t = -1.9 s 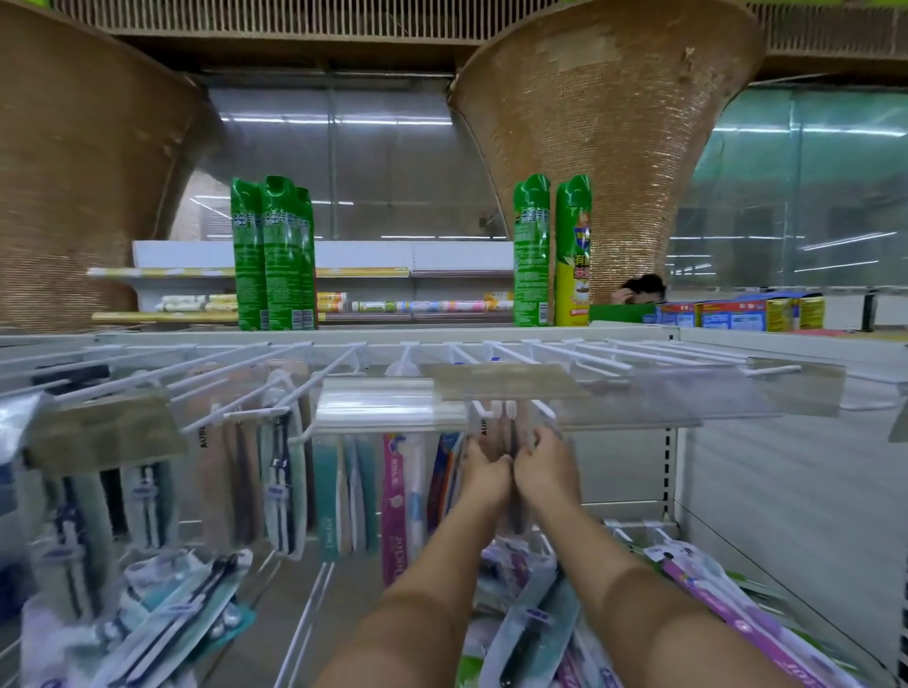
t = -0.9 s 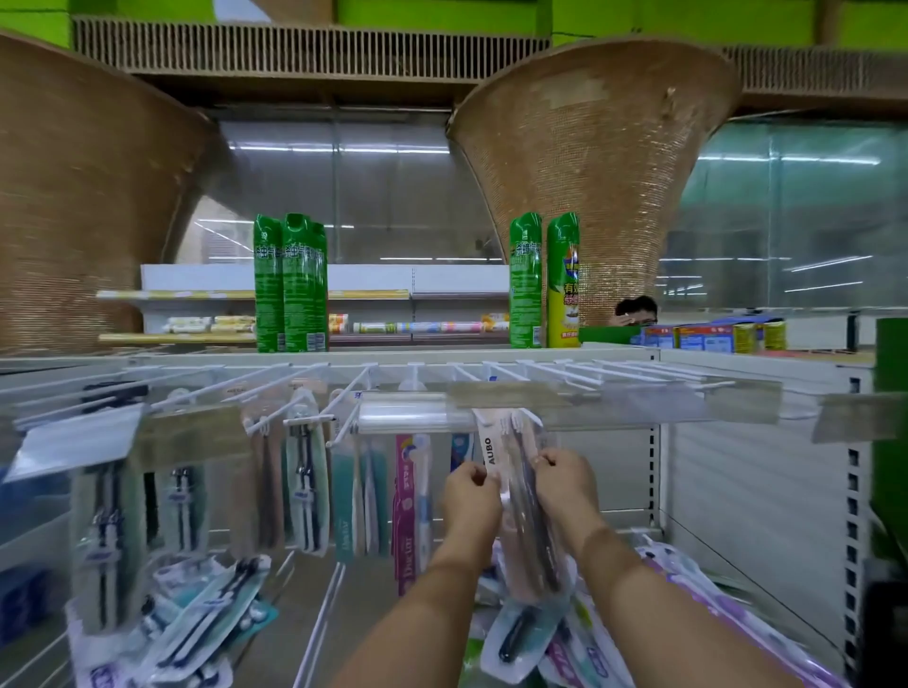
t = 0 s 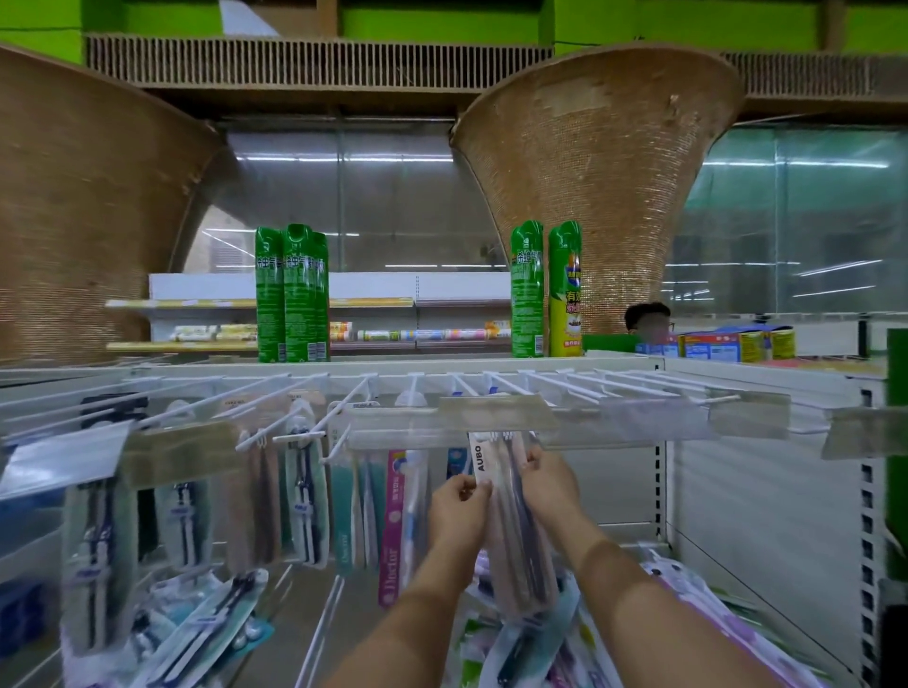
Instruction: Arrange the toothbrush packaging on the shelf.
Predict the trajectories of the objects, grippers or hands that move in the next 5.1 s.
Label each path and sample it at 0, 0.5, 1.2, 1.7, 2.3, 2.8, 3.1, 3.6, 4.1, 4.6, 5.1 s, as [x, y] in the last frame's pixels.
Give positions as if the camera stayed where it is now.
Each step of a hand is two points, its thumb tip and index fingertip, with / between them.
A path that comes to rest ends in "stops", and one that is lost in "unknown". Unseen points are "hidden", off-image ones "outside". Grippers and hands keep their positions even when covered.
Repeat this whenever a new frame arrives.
beige AUBO twin toothbrush pack: [514, 525] [528, 532] [447, 687] outside [25, 548] [65, 518] [94, 508] [135, 495] [129, 518] stops
oval twin toothbrush pack: [305, 487] [305, 487] [305, 487] hidden hidden hidden hidden hidden [301, 489] [288, 517] [235, 570]
left hand: [486, 482]/[489, 499] [489, 493]/[496, 513] [404, 574]/[414, 576] [193, 590]/[216, 566] [144, 514]/[151, 509] [184, 493]/[180, 494] unknown
right hand: [535, 468]/[521, 476] [532, 484]/[537, 495] [466, 574]/[453, 576] [275, 585]/[255, 595] [209, 509]/[197, 514] [235, 497]/[212, 515] unknown

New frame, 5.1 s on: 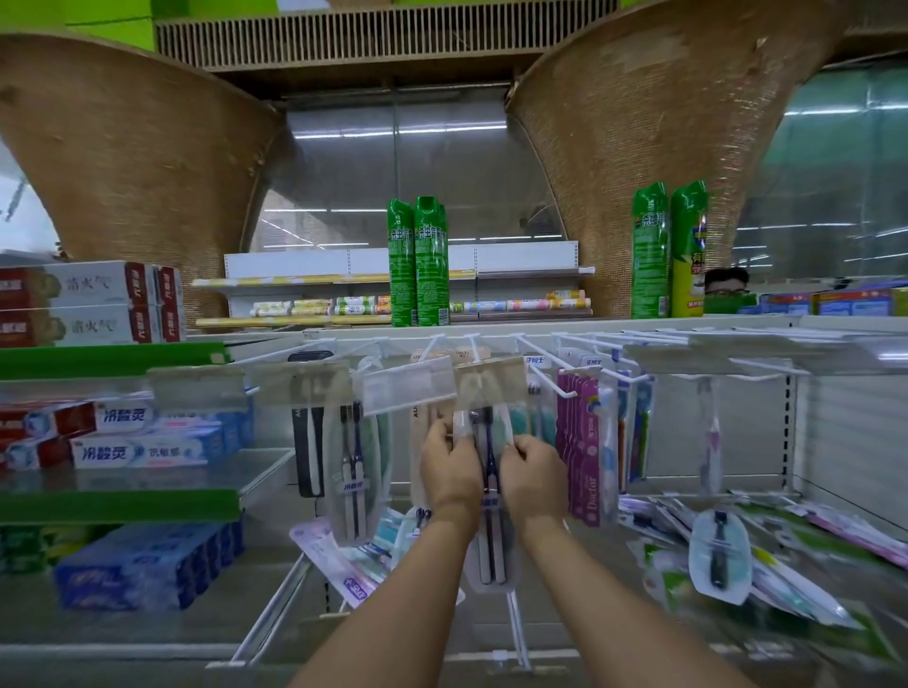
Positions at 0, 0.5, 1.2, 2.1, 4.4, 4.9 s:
oval twin toothbrush pack: [488, 485] [474, 512] [411, 552] [343, 506] [362, 460] [362, 460]
left hand: [466, 438]/[473, 439] [450, 448]/[460, 450] [385, 485]/[393, 495] [306, 450]/[315, 447] unknown
right hand: [508, 451]/[508, 470] [502, 465]/[499, 497] [440, 507]/[427, 534] [356, 460]/[343, 492] unknown

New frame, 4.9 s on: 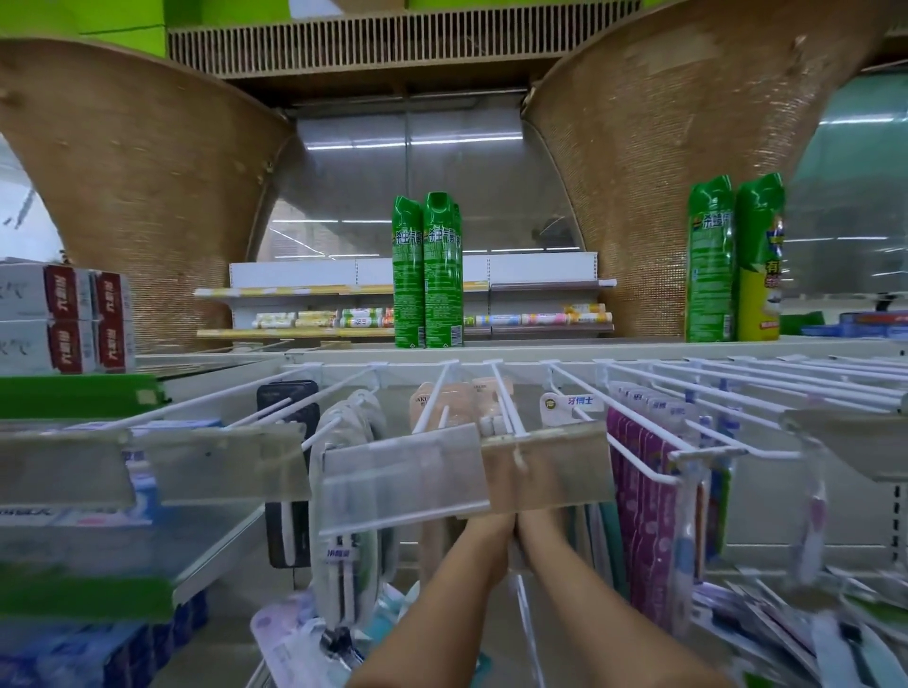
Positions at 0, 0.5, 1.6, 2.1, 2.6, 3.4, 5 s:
beige AUBO twin toothbrush pack: hidden [518, 509] [464, 567] [460, 554] [438, 507] [445, 534] [445, 534]

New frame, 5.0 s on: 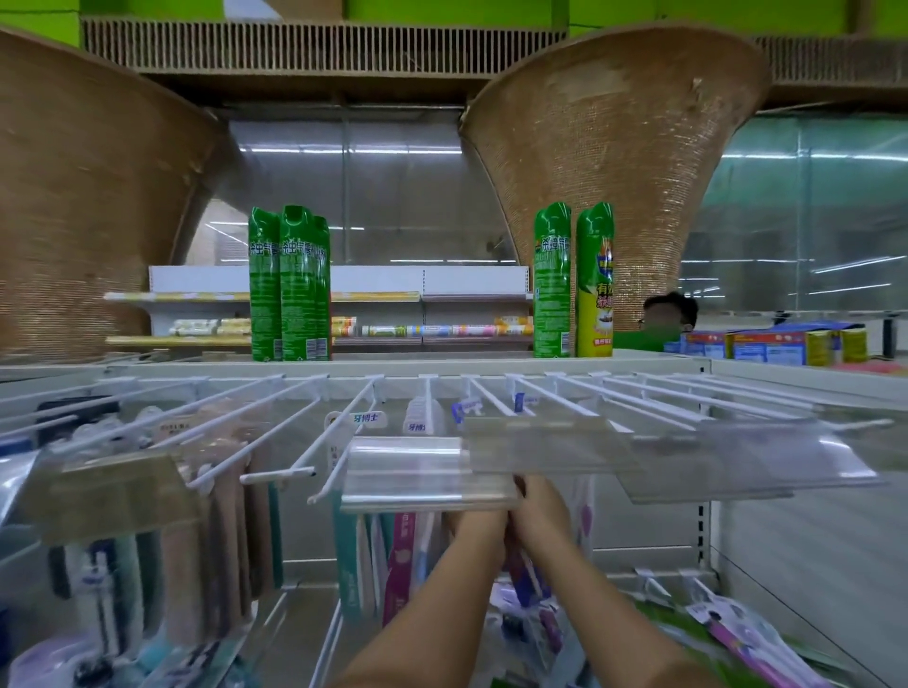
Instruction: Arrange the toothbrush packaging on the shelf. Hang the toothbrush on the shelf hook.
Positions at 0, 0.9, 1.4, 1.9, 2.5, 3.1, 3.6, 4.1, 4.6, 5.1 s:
blue and red toothbrush pack: hidden [526, 539] [530, 524] [535, 509] stops
oval single black toothbrush pack: outside outside outside outside [585, 668] outside outside outside outside outside

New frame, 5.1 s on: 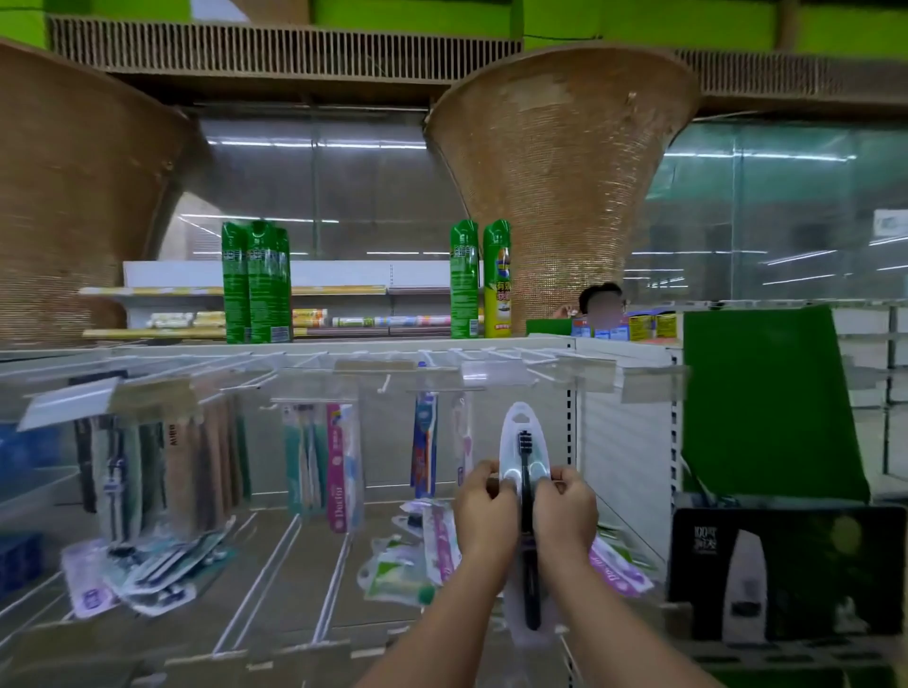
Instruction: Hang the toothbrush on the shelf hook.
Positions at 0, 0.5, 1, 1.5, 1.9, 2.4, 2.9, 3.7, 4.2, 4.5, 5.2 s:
oval single black toothbrush pack: [528, 525] [535, 488] [546, 483] [518, 459] [506, 445] [499, 431] stops
magenta Doctor toothbrush pack: [440, 542] [440, 542] [440, 542] [440, 542] [440, 542] [440, 542] [445, 559] [434, 558] [422, 555] [427, 555] [441, 555]
white toothbrush pack with purple label: hidden hidden hidden hidden hidden [486, 568] [462, 543] [461, 548] [472, 542] [487, 539] [489, 551]
left hand: [510, 484]/[522, 478] [515, 447]/[522, 434] [521, 435]/[519, 422] [504, 439]/[494, 416] [505, 431]/[495, 413] [464, 474]/[473, 463] [446, 534]/[442, 523] [419, 533]/[425, 531] [402, 533]/[406, 540] unknown
right hand: [542, 476]/[535, 480] [554, 457]/[545, 454] [558, 440]/[551, 437] [529, 452]/[522, 462] [527, 436]/[519, 442] [519, 464]/[513, 460] [460, 531]/[457, 523] [453, 543]/[454, 533] [480, 545]/[482, 557] [501, 540]/[494, 558] [491, 560]/[478, 554]

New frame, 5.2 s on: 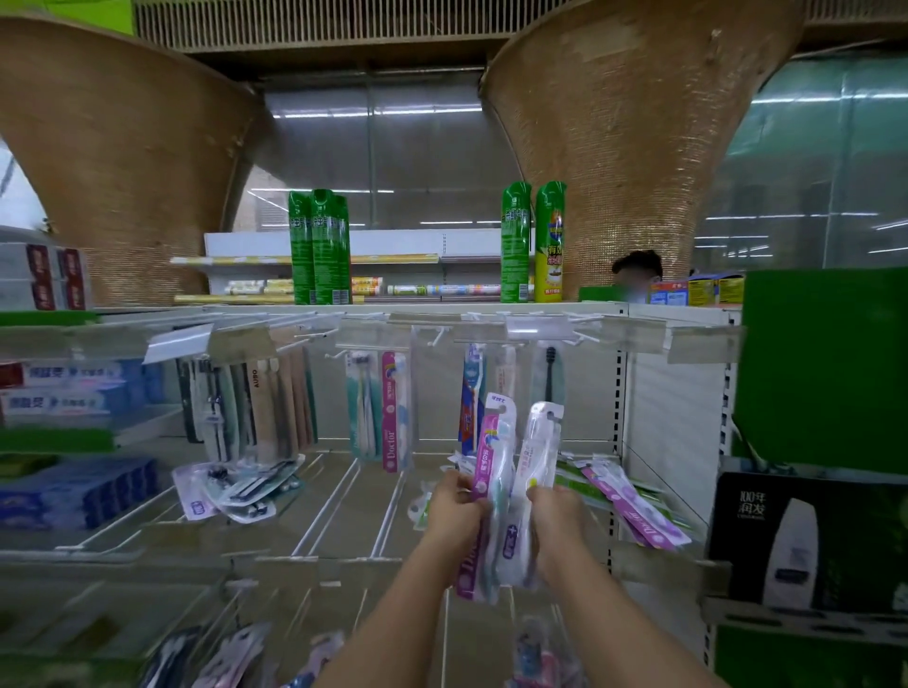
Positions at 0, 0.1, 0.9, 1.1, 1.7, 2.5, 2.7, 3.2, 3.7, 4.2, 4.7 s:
magenta Doctor toothbrush pack: [485, 496] [479, 492] [436, 461] [454, 456] [490, 431] [485, 427] [480, 434] [431, 449] [399, 428] [385, 420] [385, 404]
white toothbrush pack with purple label: [529, 494] [529, 492] [486, 450] [503, 443] [520, 418] [525, 416] [509, 402] stops
left hand: [485, 507]/[486, 492] [477, 508]/[480, 485] [431, 451]/[438, 451] [455, 449]/[459, 444] [488, 425]/[492, 416] [480, 423]/[485, 414] [476, 437]/[480, 428] [433, 427]/[439, 414] [394, 406]/[400, 388] [384, 407]/[387, 396] [380, 414]/[377, 418]
right hand: [530, 501]/[518, 495] [532, 492]/[522, 491] [485, 459]/[483, 437] [509, 437]/[509, 423] [518, 405]/[510, 402] [529, 412]/[535, 412] [505, 403]/[504, 410] [443, 420]/[441, 426] [409, 395]/[411, 400] [395, 390]/[397, 395] [455, 442]/[451, 437]

